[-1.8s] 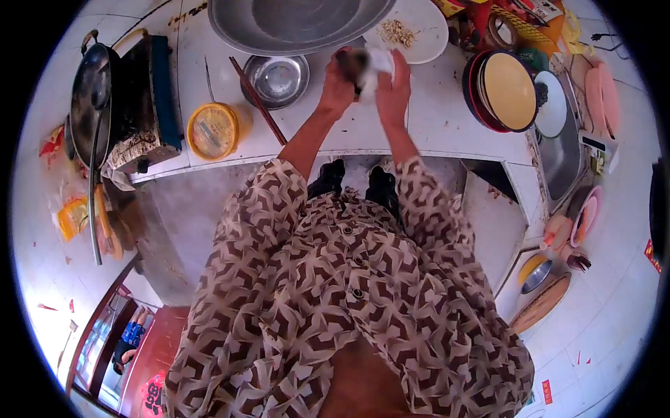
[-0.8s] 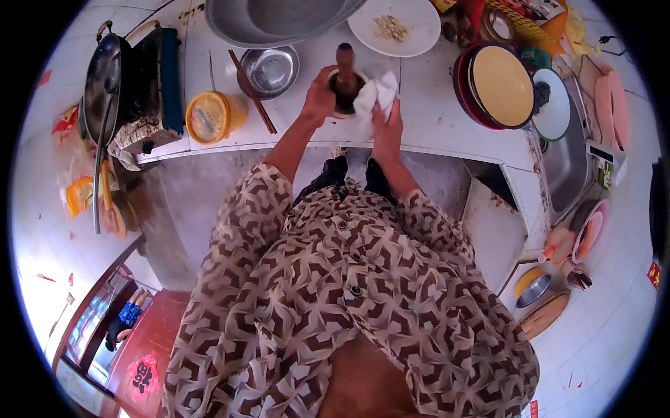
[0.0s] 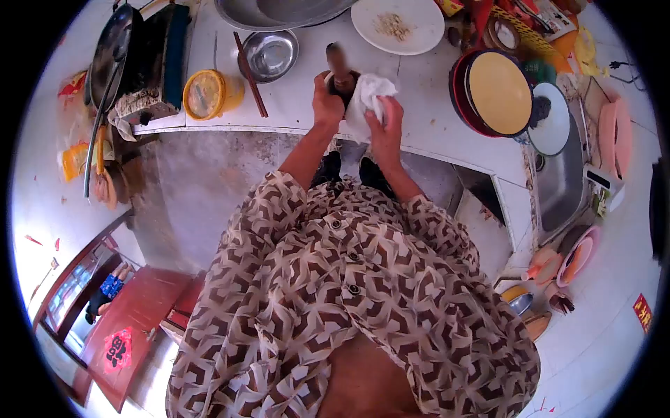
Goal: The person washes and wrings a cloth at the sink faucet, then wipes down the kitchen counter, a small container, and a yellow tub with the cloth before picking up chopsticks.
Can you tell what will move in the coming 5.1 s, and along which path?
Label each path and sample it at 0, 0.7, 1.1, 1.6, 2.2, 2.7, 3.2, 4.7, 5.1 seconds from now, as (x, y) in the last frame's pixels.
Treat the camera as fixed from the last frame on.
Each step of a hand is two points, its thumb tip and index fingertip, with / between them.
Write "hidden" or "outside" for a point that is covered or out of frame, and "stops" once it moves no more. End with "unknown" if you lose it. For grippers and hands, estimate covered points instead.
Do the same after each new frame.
white cloth: (368, 99) (368, 102) (363, 102) (357, 114) (345, 128) (354, 122) (356, 123) (395, 106) (388, 80)
small mortar with wooden pestle: (341, 88) (345, 88) (341, 90) (327, 95) (324, 95) (338, 91) (339, 84) (338, 80) (316, 62)
left hand: (335, 99)/(332, 74) (337, 96)/(331, 75) (330, 90)/(334, 68) (329, 106)/(316, 83) (322, 97)/(316, 71) (329, 114)/(328, 64) (331, 114)/(321, 67) (350, 95)/(320, 57) (331, 76)/(296, 48)
right hand: (370, 108)/(382, 92) (375, 102)/(384, 85) (372, 93)/(374, 82) (364, 95)/(364, 84) (353, 104)/(356, 92) (373, 86)/(380, 76) (372, 97)/(377, 85) (405, 115)/(425, 100) (381, 104)/(379, 83)

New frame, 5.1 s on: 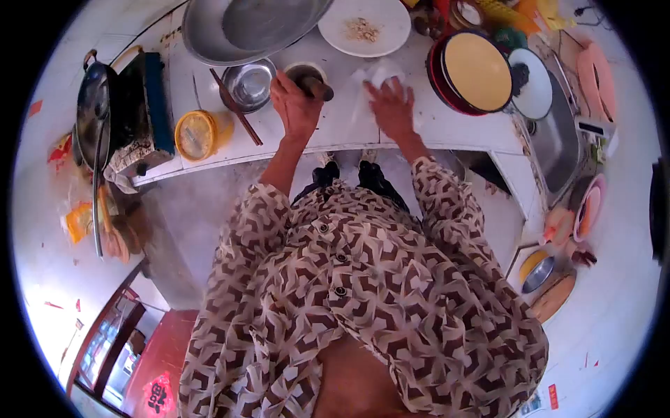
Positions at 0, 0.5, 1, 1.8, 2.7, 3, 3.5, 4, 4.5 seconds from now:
white cloth: (375, 82) (345, 119) (354, 115) (314, 123) (326, 80) (332, 115) (305, 137) (312, 134) (346, 124)
small mortar with wooden pestle: (305, 82) (271, 84) (273, 85) (276, 92) stops
yellow lidded tub: (200, 135) (200, 135) (200, 135) (200, 135) (200, 135) (200, 135) (200, 135) (193, 126) (177, 91)
left hand: (320, 90)/(280, 71) (295, 90)/(251, 78) (298, 91)/(246, 79) (295, 164)/(279, 147) (285, 213)/(285, 202) (289, 214)/(290, 205) (232, 168)/(218, 167) (221, 137)/(200, 130) (204, 101)/(183, 96)
right hand: (373, 107)/(367, 86) (364, 138)/(343, 127) (365, 132)/(348, 118) (352, 124)/(343, 109) (325, 85)/(318, 66) (368, 127)/(347, 116) (311, 148)/(300, 127) (307, 151)/(304, 127) (330, 135)/(333, 114)

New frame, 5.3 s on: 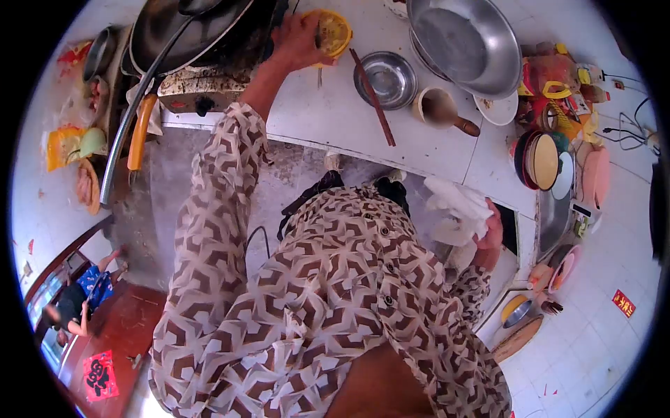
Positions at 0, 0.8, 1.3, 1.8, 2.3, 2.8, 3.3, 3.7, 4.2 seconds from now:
white cloth: (459, 209) (334, 94) (324, 98) (349, 110) (336, 98) (357, 95) (368, 126) (351, 102) (374, 128)
yellow lidded tub: (328, 34) (315, 124) (315, 131) (322, 122) (320, 119) (336, 114) (335, 106) (338, 106) (342, 106)
left hand: (329, 62)/(317, 15) (343, 135)/(299, 97) (344, 131)/(305, 97) (351, 132)/(309, 96) (352, 127)/(307, 92) (358, 126)/(313, 86) stops
right hand: (484, 216)/(476, 194) (339, 130)/(323, 113) (350, 126)/(338, 119) (353, 121)/(342, 111) (344, 115)/(327, 97) (346, 83)/(335, 71) (355, 119)/(348, 109) (336, 91)/(324, 72) (366, 123)/(353, 112)

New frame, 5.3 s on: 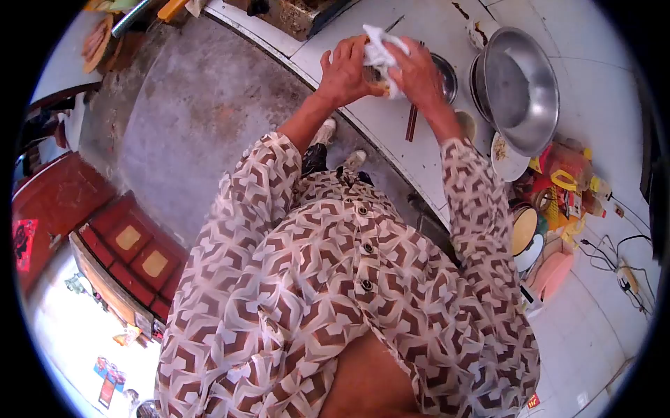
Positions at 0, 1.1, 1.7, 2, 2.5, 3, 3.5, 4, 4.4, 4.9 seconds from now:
white cloth: (383, 54) (433, 58) (412, 83) (399, 89) (399, 91) (390, 65) (390, 63) (391, 70) (390, 66) (406, 71)
yellow lidded tub: (376, 77) (398, 73) (397, 75) (395, 76) (391, 76) (390, 86) (391, 86) (395, 87) (399, 84) (394, 80)
left hand: (382, 91)/(365, 38) (394, 102)/(377, 41) (396, 100)/(398, 50) (390, 91)/(387, 49) (387, 82)/(379, 50) (390, 79)/(382, 52) (389, 78)/(382, 51) (389, 80)/(384, 54) (388, 78)/(384, 54) (383, 70)/(383, 54)
right hand: (388, 69)/(384, 46) (439, 56)/(436, 44) (413, 77)/(424, 65) (406, 90)/(396, 76) (399, 88)/(389, 81) (395, 70)/(395, 55) (397, 71)/(398, 57) (396, 73)/(394, 60) (395, 69)/(401, 60) (402, 90)/(404, 65)

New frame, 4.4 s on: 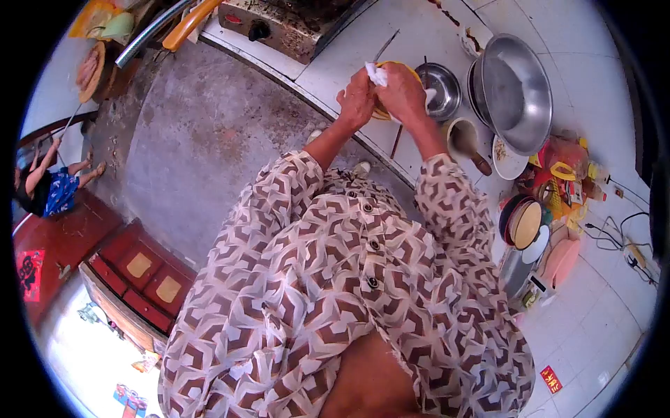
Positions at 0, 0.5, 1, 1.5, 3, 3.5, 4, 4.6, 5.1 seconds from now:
white cloth: (379, 77) (394, 80) (388, 68) (391, 91) (413, 104) (311, 119) (344, 113) stops
yellow lidded tub: (389, 94) (384, 91) (386, 89) (390, 82) (369, 87) (361, 88) (369, 86) stops
left hand: (379, 90)/(373, 66) (373, 82)/(371, 67) (372, 76)/(373, 65) (372, 77)/(374, 64) (361, 77)/(358, 58) (293, 109)/(300, 105) (349, 104)/(329, 96) stops
right hand: (384, 80)/(389, 71) (393, 100)/(392, 75) (388, 81)/(395, 68) (392, 100)/(394, 85) (434, 96)/(414, 86) (364, 86)/(378, 55) (361, 67)/(362, 57) (363, 66)/(366, 60) (364, 67)/(364, 63)

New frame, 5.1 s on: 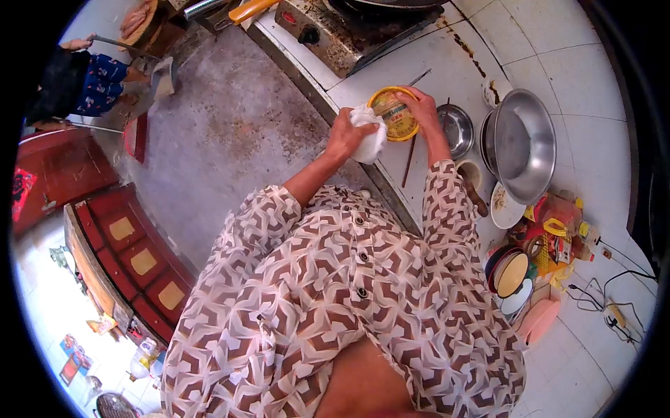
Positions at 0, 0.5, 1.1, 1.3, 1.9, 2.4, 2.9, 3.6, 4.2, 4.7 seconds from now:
white cloth: (367, 134) (367, 133) (369, 105) (385, 100) (393, 96) (365, 81) (378, 91) (433, 102) (386, 107) (389, 112)
yellow lidded tub: (395, 113) (396, 113) (392, 110) (375, 98) (371, 93) (379, 102) (391, 113) (386, 112) (379, 117) (382, 120)
left hand: (376, 127)/(357, 113) (376, 127)/(358, 114) (373, 116)/(362, 95) (392, 130)/(399, 102) (387, 120)/(392, 98) (358, 93)/(361, 74) (381, 80)/(386, 76) (378, 119)/(362, 86) (383, 119)/(377, 87) (381, 120)/(377, 90)
right hand: (393, 94)/(394, 91) (397, 97)/(398, 92) (412, 99)/(404, 90) (408, 105)/(399, 96) (396, 97)/(393, 88) (397, 98)/(399, 87) (410, 95)/(415, 85) (447, 97)/(448, 86) (391, 126)/(374, 101) (383, 111)/(389, 94)

